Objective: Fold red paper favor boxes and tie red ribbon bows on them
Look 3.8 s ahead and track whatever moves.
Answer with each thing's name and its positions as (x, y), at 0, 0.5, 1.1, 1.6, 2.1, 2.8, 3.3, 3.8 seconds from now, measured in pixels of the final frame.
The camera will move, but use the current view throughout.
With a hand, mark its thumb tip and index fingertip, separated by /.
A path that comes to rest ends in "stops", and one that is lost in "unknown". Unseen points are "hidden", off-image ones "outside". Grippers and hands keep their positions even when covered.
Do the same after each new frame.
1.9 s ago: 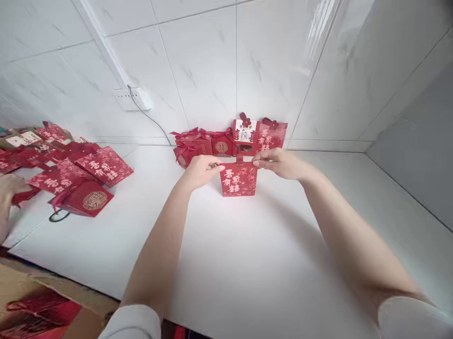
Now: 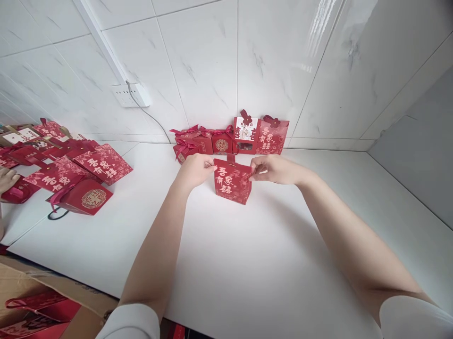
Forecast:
red floral paper favor bag with strap handle: (233, 182) (231, 186) (234, 175) (237, 151) (237, 161) (231, 170) stops
left hand: (217, 167)/(216, 167) (230, 198)/(231, 184) (223, 167)/(229, 167) (211, 138)/(213, 140) (225, 148)/(229, 157) (222, 160)/(223, 168) (227, 169)/(231, 172) (223, 166)/(222, 183)
right hand: (252, 180)/(252, 178) (256, 195)/(242, 193) (249, 168)/(256, 172) (255, 147)/(265, 155) (254, 144)/(262, 164) (236, 168)/(240, 154) (234, 175)/(242, 162) (234, 177)/(240, 168)

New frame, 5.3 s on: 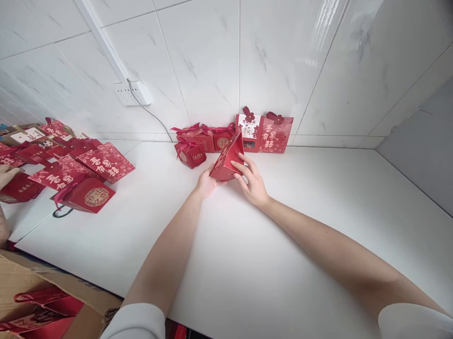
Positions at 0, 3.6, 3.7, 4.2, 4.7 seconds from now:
red floral paper favor bag with strap handle: (229, 159) (227, 159) (229, 159) (236, 160) (238, 162)
left hand: (215, 163)/(226, 163) (212, 162)/(220, 163) (214, 162)/(222, 165) (224, 167)/(229, 167) (228, 171)/(232, 171)
right hand: (237, 176)/(232, 163) outside (265, 190)/(251, 183) (248, 170)/(251, 174) (253, 171)/(251, 180)

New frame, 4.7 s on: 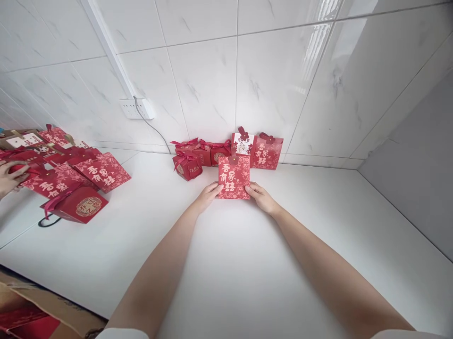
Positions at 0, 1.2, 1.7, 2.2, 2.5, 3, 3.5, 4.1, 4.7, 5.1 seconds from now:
left hand: (224, 185)/(227, 185) (222, 192)/(221, 192) (221, 188)/(222, 189) (221, 188)/(220, 186) (221, 189)/(223, 180) stops
right hand: (247, 187)/(245, 195) (250, 189)/(250, 191) stops

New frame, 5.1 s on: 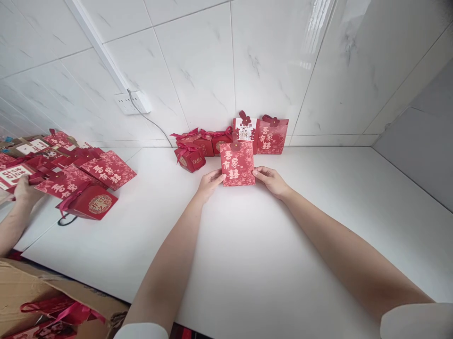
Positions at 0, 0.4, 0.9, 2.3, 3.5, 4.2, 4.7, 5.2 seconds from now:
left hand: (226, 175)/(227, 167) (226, 176)/(228, 168) (187, 172)/(187, 184) (209, 177)/(206, 154) (216, 178)/(220, 174) (237, 183)/(226, 161) (209, 168)/(211, 163) (202, 168)/(200, 163)
right hand: (254, 172)/(253, 175) (253, 173)/(254, 175) (253, 173)/(253, 176) (253, 174)/(252, 178) (252, 174)/(252, 177) (248, 175)/(245, 169) (249, 175)/(246, 171) (257, 166)/(254, 168)

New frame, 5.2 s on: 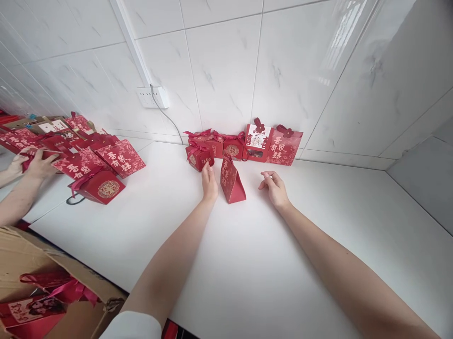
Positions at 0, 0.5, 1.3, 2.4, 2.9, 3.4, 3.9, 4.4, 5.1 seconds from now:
red floral paper favor bag with strap handle: (231, 181) (232, 185) (146, 196) hidden outside stops
left hand: (212, 167)/(209, 162) (241, 165)/(234, 168) (90, 164)/(93, 188) unknown
right hand: (267, 173)/(263, 174) (263, 175)/(259, 181) (266, 180)/(262, 184) (267, 184)/(263, 186) (265, 184)/(262, 187) (262, 182)/(259, 186) (262, 177)/(262, 177) (293, 153)/(295, 151) (292, 156)/(294, 157)

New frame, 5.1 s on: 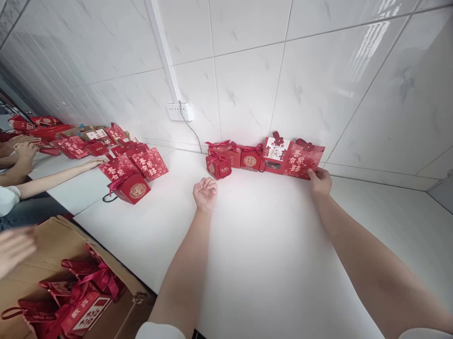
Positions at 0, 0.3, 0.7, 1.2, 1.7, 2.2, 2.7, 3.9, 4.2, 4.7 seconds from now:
red floral paper favor bag with strap handle: (303, 160) (305, 162) (306, 161) (305, 160) (287, 173) (261, 191) (280, 201) (281, 206) stops
left hand: (205, 181)/(203, 190) (217, 181)/(220, 172) (242, 193)/(243, 173) (252, 195)/(242, 173) (253, 194)/(242, 173) (253, 192)/(255, 190) (270, 213)/(270, 202) (261, 181)/(266, 179) (269, 189)/(276, 187) (268, 189)/(274, 191)
right hand: (313, 169)/(316, 169) (320, 171)/(320, 171) (321, 171)/(321, 167) (317, 161)/(318, 158) unknown

